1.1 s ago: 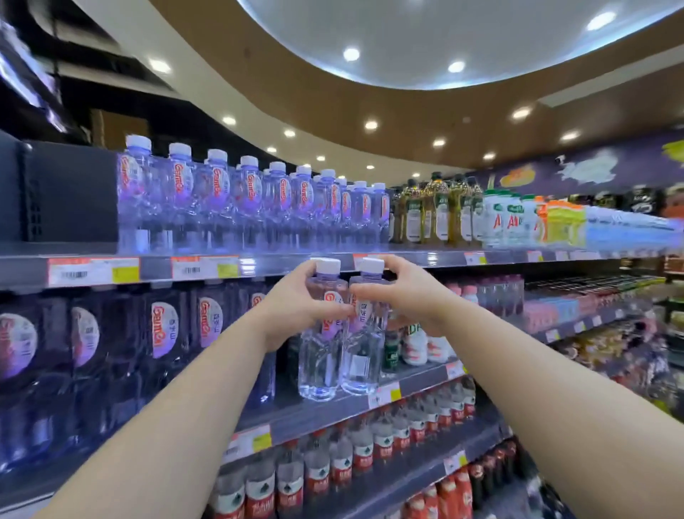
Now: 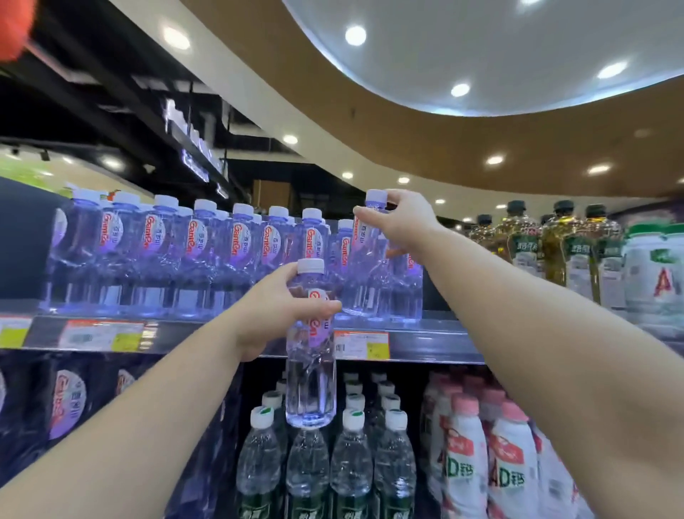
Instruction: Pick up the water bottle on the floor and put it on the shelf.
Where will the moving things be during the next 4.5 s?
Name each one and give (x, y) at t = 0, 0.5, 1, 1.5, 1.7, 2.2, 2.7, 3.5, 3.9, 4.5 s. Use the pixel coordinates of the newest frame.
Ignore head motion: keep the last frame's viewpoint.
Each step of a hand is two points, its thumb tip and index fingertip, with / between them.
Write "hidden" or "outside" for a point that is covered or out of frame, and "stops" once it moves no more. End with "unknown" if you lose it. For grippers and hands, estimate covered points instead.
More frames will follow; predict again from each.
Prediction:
clear Ganten water bottle with white cap: (369, 257) (341, 268) (351, 266) stops
clear Ganten water bottle with white cap: (311, 345) (291, 350) (292, 348) (312, 336) (346, 333) (399, 251) (381, 269) stops
left hand: (340, 307)/(328, 268) (318, 311)/(308, 277) (318, 310)/(309, 275) (339, 299)/(327, 263) (375, 297)/(362, 262) (360, 288)/(351, 277) (359, 295)/(347, 277) (373, 316)/(355, 294) (376, 321)/(357, 293) (322, 302)/(305, 283)
right hand: (354, 207)/(368, 205) (334, 232)/(358, 216) (336, 297)/(368, 243) (326, 327)/(339, 293) (332, 352)/(345, 295) (383, 265)/(396, 240) (365, 285)/(387, 253) (370, 290)/(386, 253) (371, 291)/(394, 251) (332, 312)/(333, 285)

